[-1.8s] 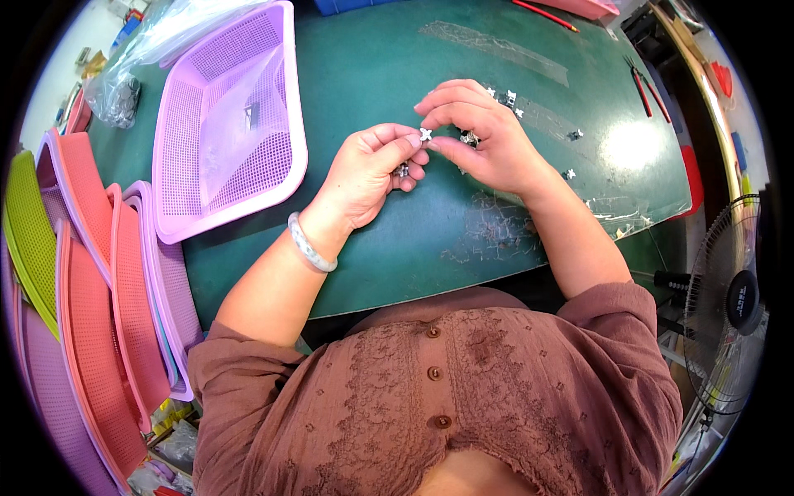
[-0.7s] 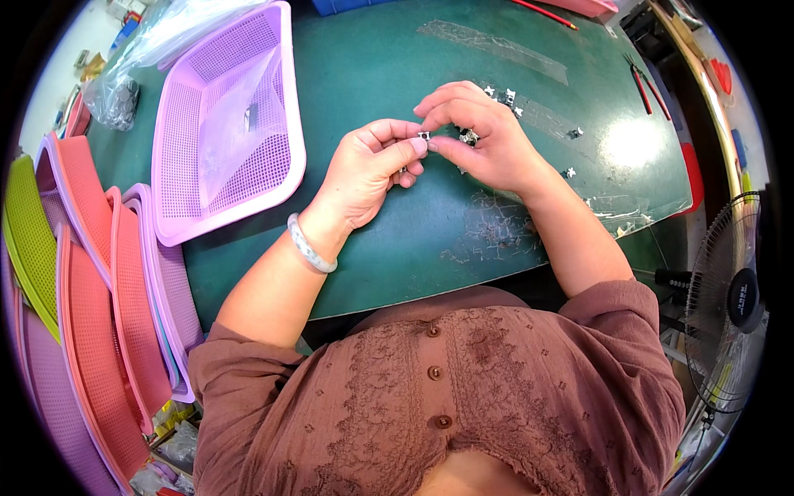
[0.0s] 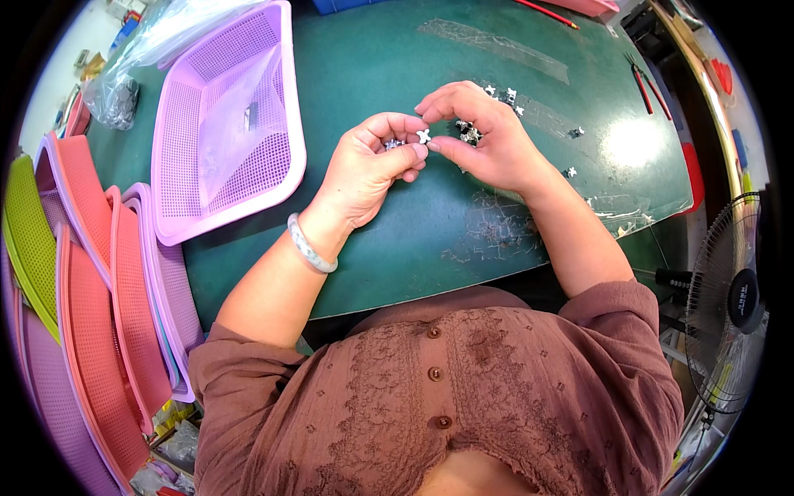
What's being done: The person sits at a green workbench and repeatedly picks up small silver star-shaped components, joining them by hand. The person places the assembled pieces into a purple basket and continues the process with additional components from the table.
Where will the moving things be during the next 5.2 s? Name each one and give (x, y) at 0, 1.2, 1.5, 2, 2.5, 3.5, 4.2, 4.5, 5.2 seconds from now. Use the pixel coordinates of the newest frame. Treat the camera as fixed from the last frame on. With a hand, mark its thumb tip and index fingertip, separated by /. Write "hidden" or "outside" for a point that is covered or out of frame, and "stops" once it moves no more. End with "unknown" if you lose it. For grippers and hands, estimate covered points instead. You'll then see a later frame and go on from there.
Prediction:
small silver star-shaped component: hidden hidden (473, 154) (472, 149) (432, 145) (429, 139) (428, 138) (429, 145) (425, 136)
handful of silver star-shaped components: (393, 145) (393, 142) (399, 156) (399, 161) (404, 172) hidden (405, 170) stops
left hand: (422, 148)/(425, 128) (420, 145)/(422, 129) (402, 134)/(411, 128) (407, 134)/(415, 136) (419, 139)/(429, 145) unknown
right hand: (438, 143)/(436, 121) (448, 141)/(444, 117) (473, 169)/(462, 147) (468, 160)/(462, 149) (453, 148)/(441, 137) (440, 146)/(443, 131) (439, 147)/(442, 131) (441, 147)/(441, 134) (439, 145)/(441, 127)

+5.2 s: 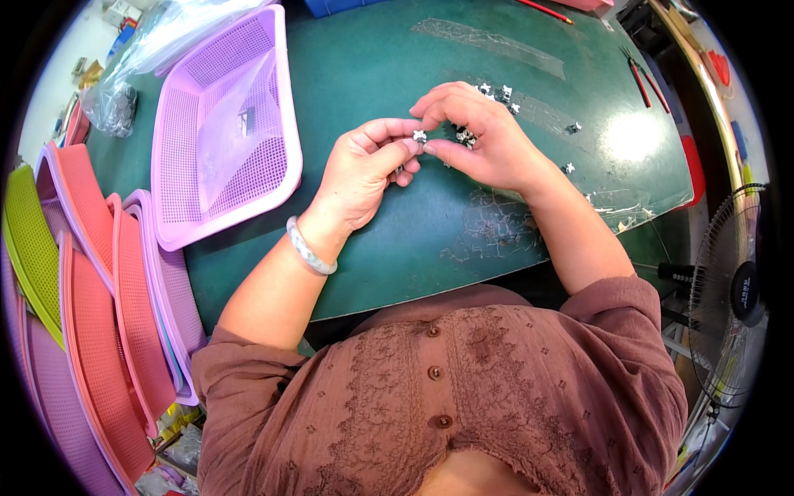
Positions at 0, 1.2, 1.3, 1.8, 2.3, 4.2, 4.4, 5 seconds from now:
small silver star-shaped component: hidden (449, 162) (442, 152) (426, 142) (427, 142) (423, 132) stops
handful of silver star-shaped components: (397, 171) (393, 154) (396, 162) (395, 150) (397, 151) hidden (397, 175) (400, 168)
left hand: (412, 142)/(421, 129) (391, 125)/(403, 131) (401, 131)/(410, 136) (422, 148)/(426, 140) (425, 152)/(429, 140) unknown
right hand: (434, 145)/(436, 126) (462, 162)/(454, 152) (455, 154)/(449, 145) (439, 148)/(437, 132) (440, 146)/(441, 132) (439, 141)/(435, 125) (439, 142)/(435, 127) unknown

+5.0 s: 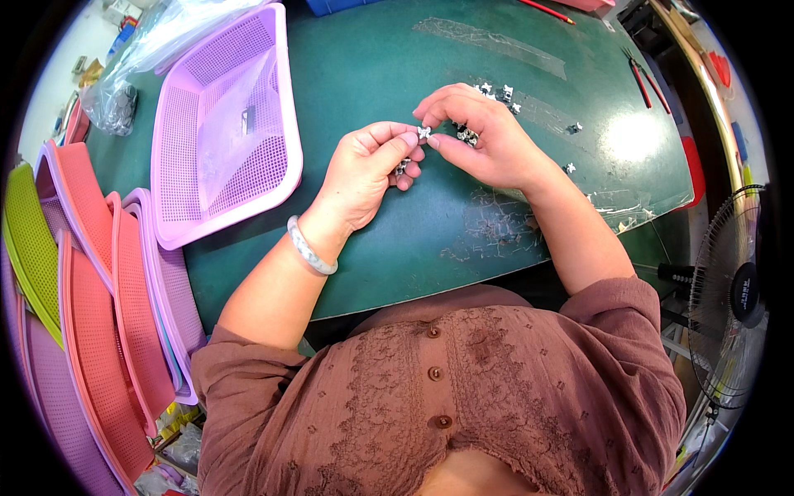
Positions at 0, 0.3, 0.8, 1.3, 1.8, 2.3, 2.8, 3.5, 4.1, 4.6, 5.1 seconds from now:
handful of silver star-shaped components: (401, 167) (401, 167) (400, 168) (398, 174) (397, 174) (403, 170) (403, 168) (402, 166) (401, 166) (404, 168) (399, 189)

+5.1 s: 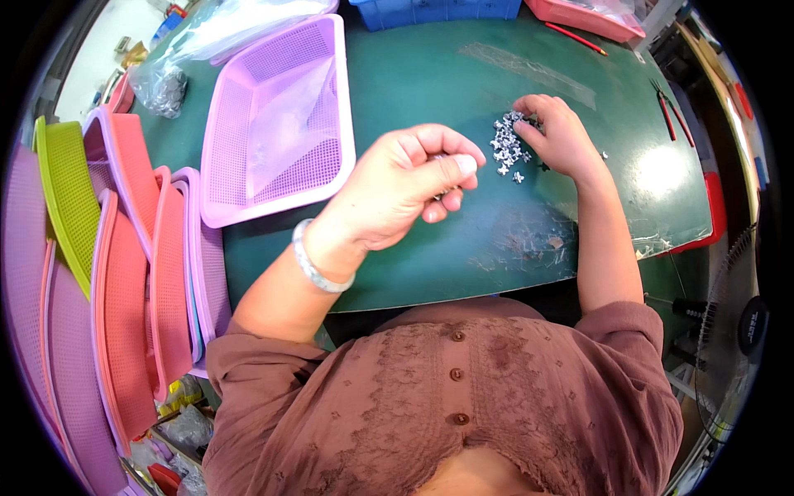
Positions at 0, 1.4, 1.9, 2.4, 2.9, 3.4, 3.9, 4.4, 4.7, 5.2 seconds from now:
handful of silver star-shaped components: (440, 195) (265, 146) stops
pile of silver star-shaped components: (510, 141) (512, 141) (504, 165) (494, 166) stops
small silver star-shaped component: hidden hidden hidden hidden hidden hidden (476, 145) (474, 136) (464, 146) (460, 148)
left hand: (469, 158)/(479, 161) (243, 62)/(236, 61) (438, 164)/(444, 153) (445, 161)/(451, 152) (442, 158)/(449, 152) (443, 160)/(449, 154) (445, 161)/(449, 155) (446, 158)/(450, 144) (457, 159)/(460, 140) (458, 160)/(458, 145)
right hand: (523, 125)/(521, 108) (537, 109)/(528, 101) (497, 134)/(481, 127) (491, 140)/(475, 128) (484, 125)/(479, 119) (494, 117)/(492, 111) (486, 146)/(475, 139) (480, 137)/(473, 126) (472, 141)/(463, 129) (472, 140)/(463, 129)

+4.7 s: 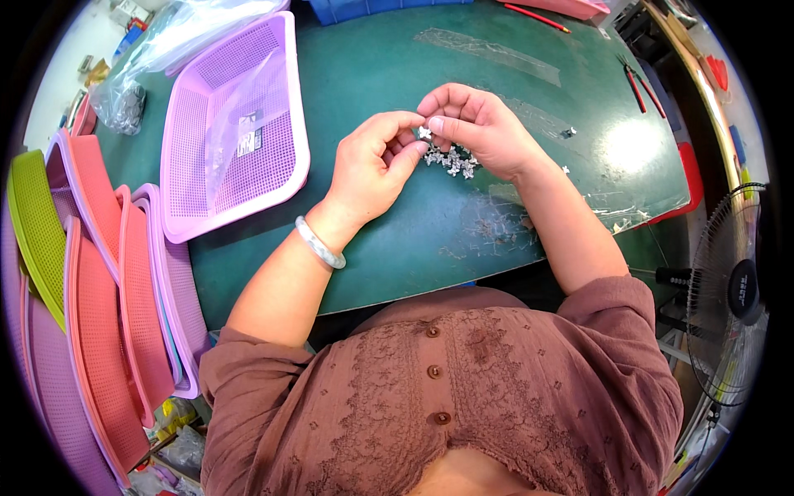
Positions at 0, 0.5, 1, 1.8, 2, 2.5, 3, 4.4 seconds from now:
left hand: (418, 147)/(420, 127) (418, 147)/(417, 132) (418, 148)/(417, 133) (418, 142)/(417, 137) (414, 136)/(418, 143) (417, 140)/(418, 136) (421, 146)/(420, 134) (393, 136)/(399, 130)
right hand: (431, 127)/(422, 115) (432, 125)/(422, 116) (432, 133)/(422, 122) (431, 135)/(423, 111) (431, 138)/(422, 111) (431, 140)/(421, 108) (436, 138)/(422, 104) (434, 158)/(412, 132)

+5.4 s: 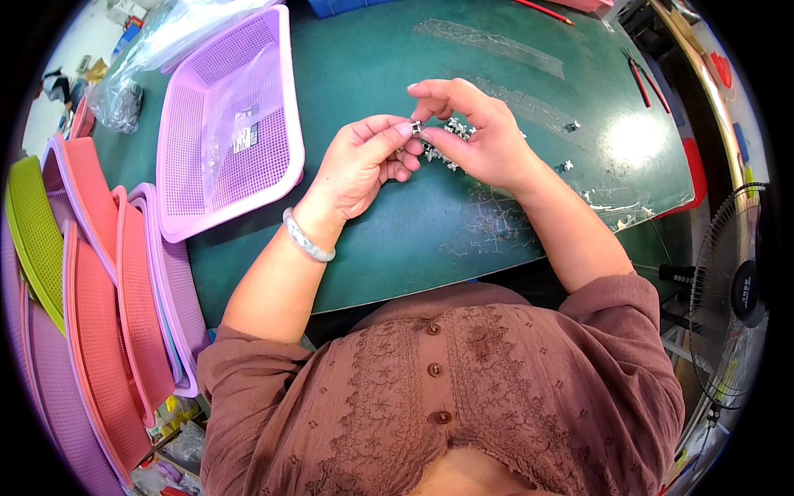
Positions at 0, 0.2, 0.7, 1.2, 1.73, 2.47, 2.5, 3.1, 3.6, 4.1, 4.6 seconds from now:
small silver star-shaped component: (417, 128) (418, 129) (416, 128) (416, 128) (415, 142) (417, 128) (417, 128) (417, 128) (416, 127) (417, 124) (389, 126)
left hand: (403, 123)/(415, 131) (404, 125)/(416, 136) (404, 127)/(416, 133) (404, 126)/(415, 134) (405, 125)/(420, 124) (401, 126)/(419, 126) (402, 128)/(419, 128) (402, 126)/(418, 129) (406, 126)/(422, 132) (411, 131)/(419, 124) (389, 131)/(397, 114)

